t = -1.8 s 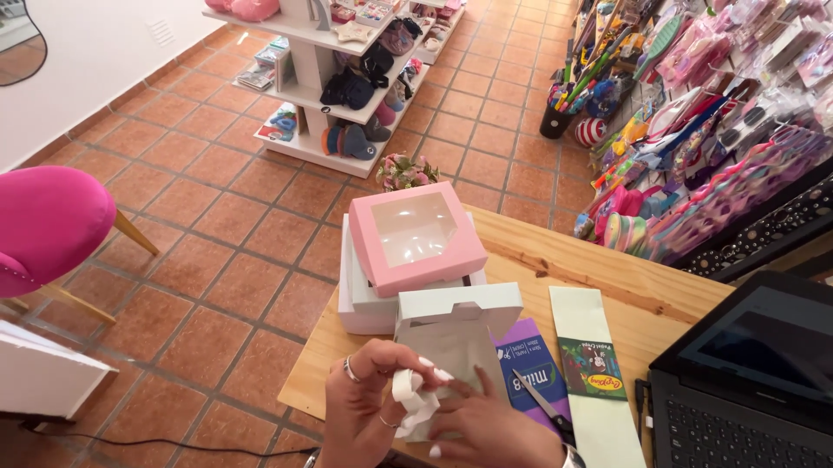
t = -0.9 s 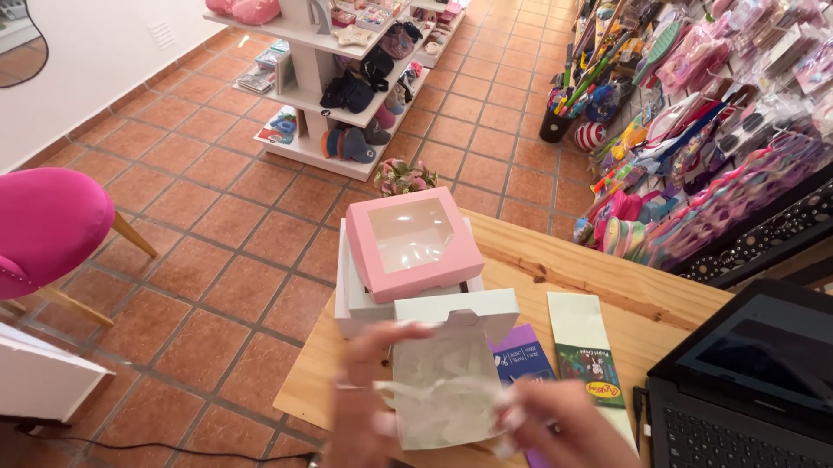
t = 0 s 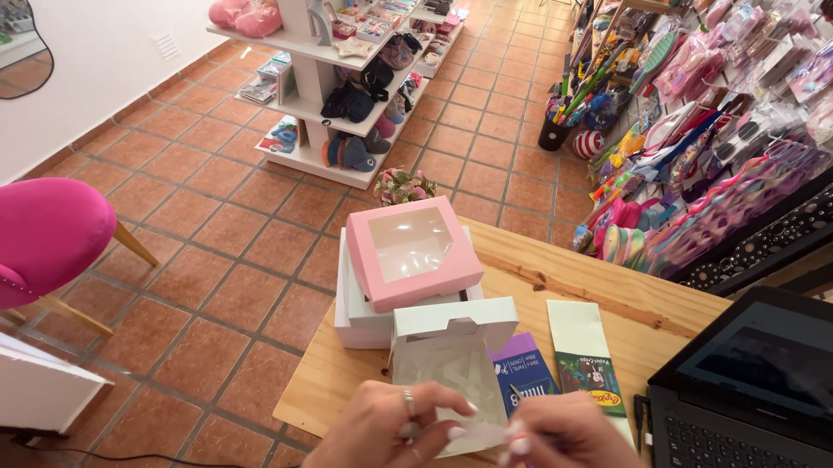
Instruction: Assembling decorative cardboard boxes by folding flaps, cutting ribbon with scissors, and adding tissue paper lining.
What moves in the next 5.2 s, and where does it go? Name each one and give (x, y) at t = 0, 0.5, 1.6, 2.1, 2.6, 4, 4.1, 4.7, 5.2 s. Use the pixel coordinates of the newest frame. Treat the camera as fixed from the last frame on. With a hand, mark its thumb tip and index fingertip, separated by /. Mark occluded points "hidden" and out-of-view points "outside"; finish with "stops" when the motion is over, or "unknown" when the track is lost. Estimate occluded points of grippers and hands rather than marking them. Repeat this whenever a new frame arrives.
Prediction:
pale crepe paper strip: (482, 436) (569, 404) (511, 383) (515, 406) (513, 386) (421, 380) (416, 365) (442, 404) hidden
left hand: (457, 427)/(464, 415) (403, 388)/(410, 364) (246, 332)/(246, 330) (425, 441)/(435, 354) (338, 376)/(351, 375) (399, 360)/(410, 351) (388, 360)/(399, 349) (398, 410)/(431, 392) (409, 418)/(423, 408)
right hand: (516, 438)/(512, 449) (551, 425)/(540, 420) outside/(832, 394) (586, 366)/(601, 327) (803, 355)/(795, 336) (497, 372)/(479, 368) (502, 370)/(483, 364) (493, 405)/(464, 402) (493, 434)/(476, 442)

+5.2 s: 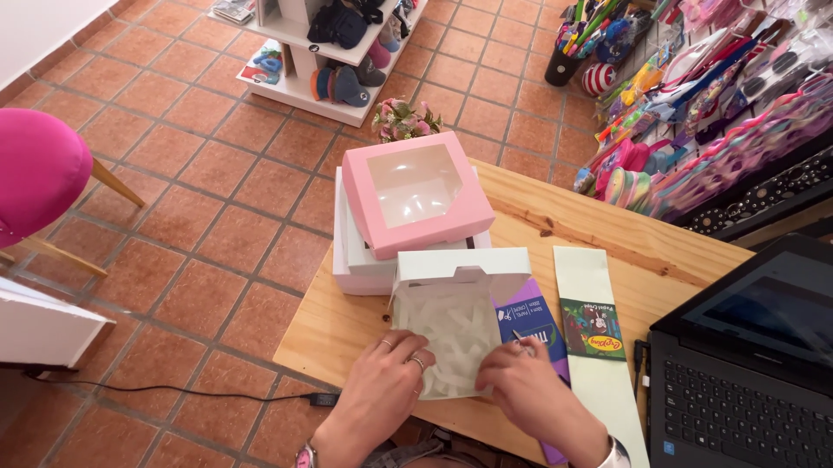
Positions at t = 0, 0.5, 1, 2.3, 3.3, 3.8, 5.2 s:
pale green crepe paper pack: (595, 344) (595, 344) (595, 344) (574, 387) (411, 389) (411, 381) (418, 393)
black-handled scissors: (521, 339) (521, 339) (521, 339) (521, 339) (565, 373) (530, 394) (501, 390)
left hand: (413, 371)/(428, 361) (436, 359)/(445, 334) (421, 364)/(433, 349) (565, 452)/(559, 332) (413, 383)/(432, 355) (406, 380)/(438, 355) (427, 395)/(443, 374)
right hand: (497, 384)/(480, 391) (496, 357)/(474, 336) (508, 377)/(483, 373) (546, 425)/(536, 417) (596, 424)/(591, 378) (549, 455)/(539, 394) (522, 438)/(513, 394)

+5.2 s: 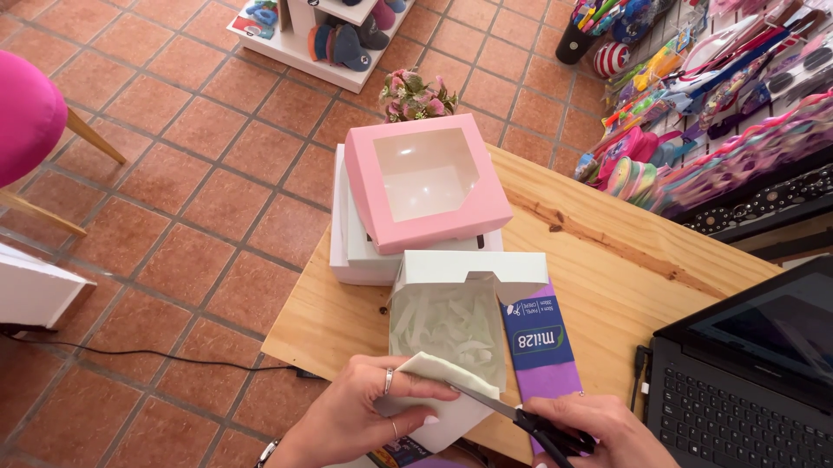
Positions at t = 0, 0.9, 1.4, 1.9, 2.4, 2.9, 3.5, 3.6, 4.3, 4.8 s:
open pale green cardboard box: (453, 321) (453, 321) (453, 321) (453, 321) (453, 321) (453, 321) (461, 327) (462, 326) (473, 319) (471, 317)
pale green crepe paper pack: (429, 416) (459, 426) (464, 439) (479, 441) outside (713, 393) (671, 383) stops
black-handled scissors: (521, 417) (527, 422) (532, 420) (554, 417) (626, 389) (719, 430) stops
pale crepe paper strip: hidden hidden (480, 367) hidden hidden hidden hidden hidden (503, 347) (509, 334)
left hand: (438, 417)/(456, 395) (453, 429)/(476, 411) (458, 416)/(488, 397) (462, 419)/(488, 401) (508, 435)/(535, 400) (551, 342)/(567, 301) (455, 341)/(439, 338) (457, 345)/(437, 336) (470, 358)/(470, 336) (478, 373)/(473, 321)
right hand: (531, 457)/(523, 409) (524, 460)/(519, 412) (505, 437)/(500, 404) (506, 443)/(499, 404) (587, 423)/(588, 379) (668, 390)/(682, 365) (474, 410)/(477, 392) (476, 404)/(480, 384) (504, 349)/(502, 334) (536, 359)/(543, 346)

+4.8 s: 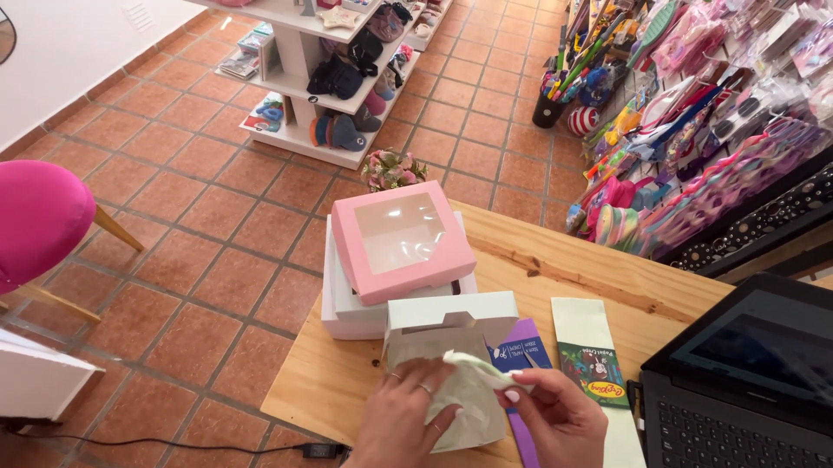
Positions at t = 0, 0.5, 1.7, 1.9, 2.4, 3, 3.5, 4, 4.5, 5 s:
pale crepe paper strip: (479, 368) (482, 413) (493, 426) (484, 425) (472, 411) (501, 417) (501, 419) (446, 404) (462, 353) (514, 395)
left hand: (463, 415)/(455, 364) (464, 419)/(453, 418) (480, 437)/(462, 416) (477, 454)/(470, 417) (442, 403)/(438, 399) (452, 414)/(448, 400) (446, 405)/(456, 398) (93, 349)/(93, 369) (326, 383)/(348, 401) outside
right hand: (509, 392)/(514, 379) (468, 424)/(472, 402) (483, 427)/(480, 415) (478, 426)/(484, 404) (502, 410)/(483, 416) (549, 408)/(538, 396) (514, 452)/(499, 421) (615, 409)/(604, 402) (619, 372)/(596, 359) (802, 285)/(776, 273)

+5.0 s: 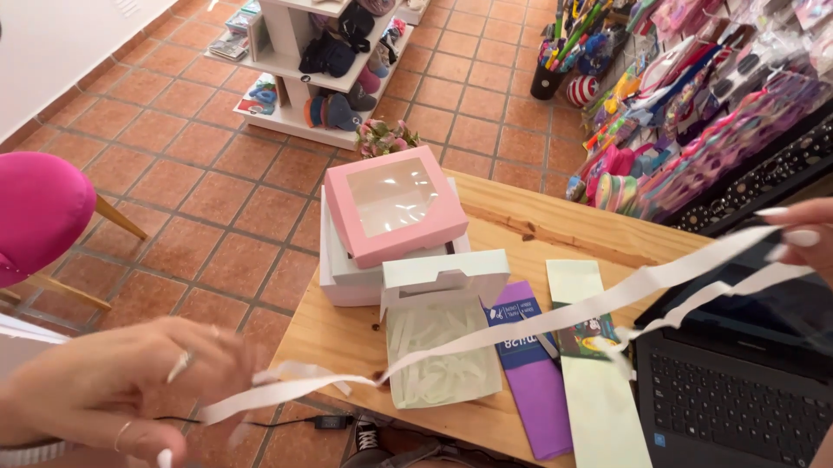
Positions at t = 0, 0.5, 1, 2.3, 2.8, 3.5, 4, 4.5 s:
pale crepe paper strip: (508, 331) (472, 312) (161, 338) (309, 247) (189, 302) (645, 330) (612, 275) (566, 302)
left hand: (176, 446)/(158, 405) (417, 342)/(444, 344) outside/(169, 445) (91, 158)/(113, 175) (113, 307)/(90, 272) (550, 430)/(566, 236) (457, 397)/(458, 408) (490, 283)/(506, 238)
right hand: (793, 228)/(768, 219) (509, 309)/(490, 268) (586, 321)/(577, 310) (603, 396)/(601, 416) (605, 397)/(583, 371) (528, 344)/(548, 353) unknown

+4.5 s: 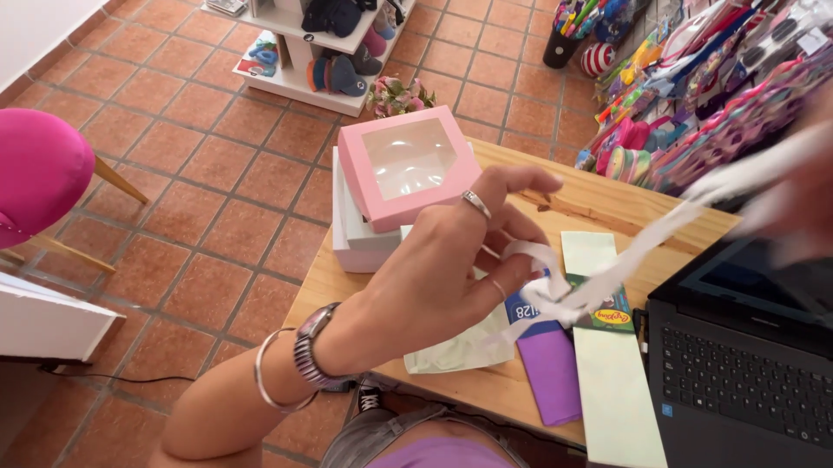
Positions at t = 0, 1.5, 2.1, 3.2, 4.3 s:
open pale green cardboard box: (462, 341) (460, 297) (464, 301) (469, 302) (474, 304)
pale crepe paper strip: (605, 279) (445, 342) hidden hidden hidden
left hand: (521, 257)/(542, 209) (418, 318)/(435, 308) (456, 349)/(474, 314) (448, 333)/(448, 316) (457, 366)/(443, 357)

